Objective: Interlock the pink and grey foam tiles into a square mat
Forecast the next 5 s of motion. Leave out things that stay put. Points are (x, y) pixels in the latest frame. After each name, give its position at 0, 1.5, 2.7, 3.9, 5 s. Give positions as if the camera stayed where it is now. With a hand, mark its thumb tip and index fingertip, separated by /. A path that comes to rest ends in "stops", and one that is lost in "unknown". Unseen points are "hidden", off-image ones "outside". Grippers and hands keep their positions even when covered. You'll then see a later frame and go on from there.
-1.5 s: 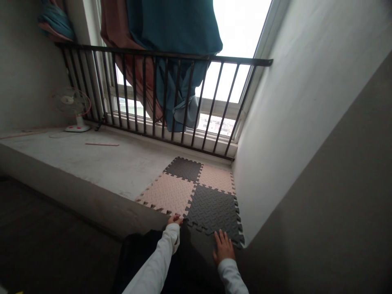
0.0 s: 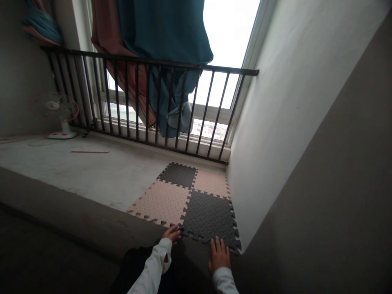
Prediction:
pink foam tile: (160, 203) (160, 201) (146, 154) (177, 175) (178, 173)
grey foam tile: (209, 218) (209, 219) (204, 227) (202, 221) (202, 221)
left hand: (180, 230)/(178, 226) (176, 217)/(177, 218) (133, 169)/(133, 164) (186, 193)/(186, 193) (185, 191)/(185, 188)
right hand: (211, 261)/(210, 240) (214, 241)/(211, 240) (210, 254)/(205, 250) (214, 220)/(220, 214) unknown

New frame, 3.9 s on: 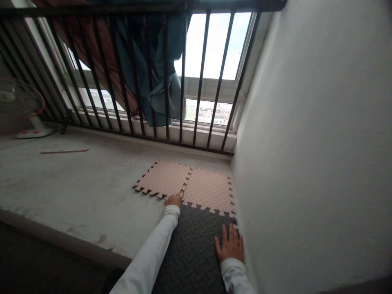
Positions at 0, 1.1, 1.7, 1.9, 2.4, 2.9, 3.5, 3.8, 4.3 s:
pink foam tile: (164, 179) (164, 176) (132, 138) (98, 155) (91, 209) (92, 209) (85, 210) stops
grey foam tile: hidden hidden (133, 156) (105, 164) hidden hidden hidden hidden hidden
pink foam tile: (209, 190) (209, 190) (209, 190) (209, 190) (209, 190) (209, 190) (209, 190) (209, 190) (154, 168)
left hand: (179, 199)/(179, 198) (178, 197)/(178, 192) (111, 137)/(108, 139) (71, 158)/(71, 155) (88, 244)/(95, 238) (88, 244)/(96, 239) (170, 206)/(169, 198) (188, 199)/(186, 195) (123, 171)/(122, 166)

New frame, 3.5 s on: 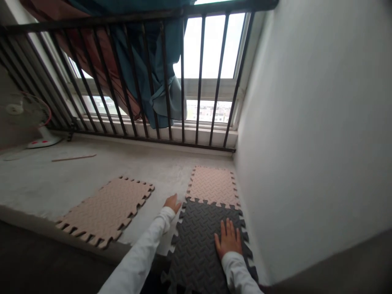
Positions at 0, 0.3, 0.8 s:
pink foam tile: (213, 186) (213, 187) (163, 169)
left hand: (178, 203)/(176, 196) (195, 196)/(192, 193) (133, 173)/(132, 168)

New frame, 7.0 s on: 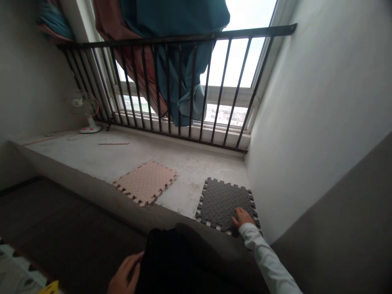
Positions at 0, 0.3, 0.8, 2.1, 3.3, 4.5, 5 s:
pink foam tile: (146, 182) (146, 182) (150, 181) (181, 189) stops
left hand: (139, 254)/(145, 245) (147, 212)/(148, 205) (159, 200)/(162, 199) (199, 212)/(202, 204) (198, 213)/(199, 208) (208, 197)/(204, 190) (209, 191)/(208, 184)
right hand: (234, 217)/(234, 211) (235, 207)/(238, 204) (235, 208)/(237, 205) stops

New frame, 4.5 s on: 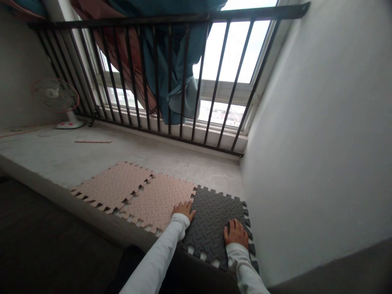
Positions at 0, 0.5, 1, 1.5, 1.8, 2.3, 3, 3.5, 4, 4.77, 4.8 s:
pink foam tile: (114, 185) (114, 185) (114, 185) (115, 182) (122, 183) (216, 195) (220, 181) (220, 178) stops
left hand: (195, 210)/(191, 201) (197, 202)/(197, 193) (172, 190)/(173, 186) (125, 200)/(118, 199) (137, 194)/(136, 190) (191, 229)/(184, 212) unknown
right hand: (228, 227)/(229, 220) (228, 228)/(229, 221) (228, 228)/(230, 222) (227, 226)/(229, 220) (227, 227)/(228, 221) (215, 238)/(220, 224) (213, 202)/(221, 195) (214, 195)/(221, 191) (197, 187)/(203, 183) (221, 196)/(230, 192) (221, 195)/(230, 191)

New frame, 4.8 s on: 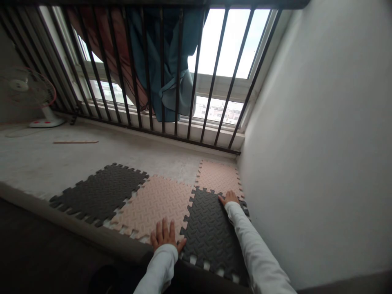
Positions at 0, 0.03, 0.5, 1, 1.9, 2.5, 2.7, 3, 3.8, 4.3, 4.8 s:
grey foam tile: (102, 193) (102, 193) (102, 193) (102, 193) (159, 161) (188, 165) (186, 164) (183, 162) (185, 164) (186, 163) (182, 166)
right hand: (221, 197)/(230, 192) (220, 197)/(229, 192) (221, 200)/(229, 190) (215, 208)/(221, 198) (220, 196)/(226, 189) (220, 196)/(226, 190) unknown

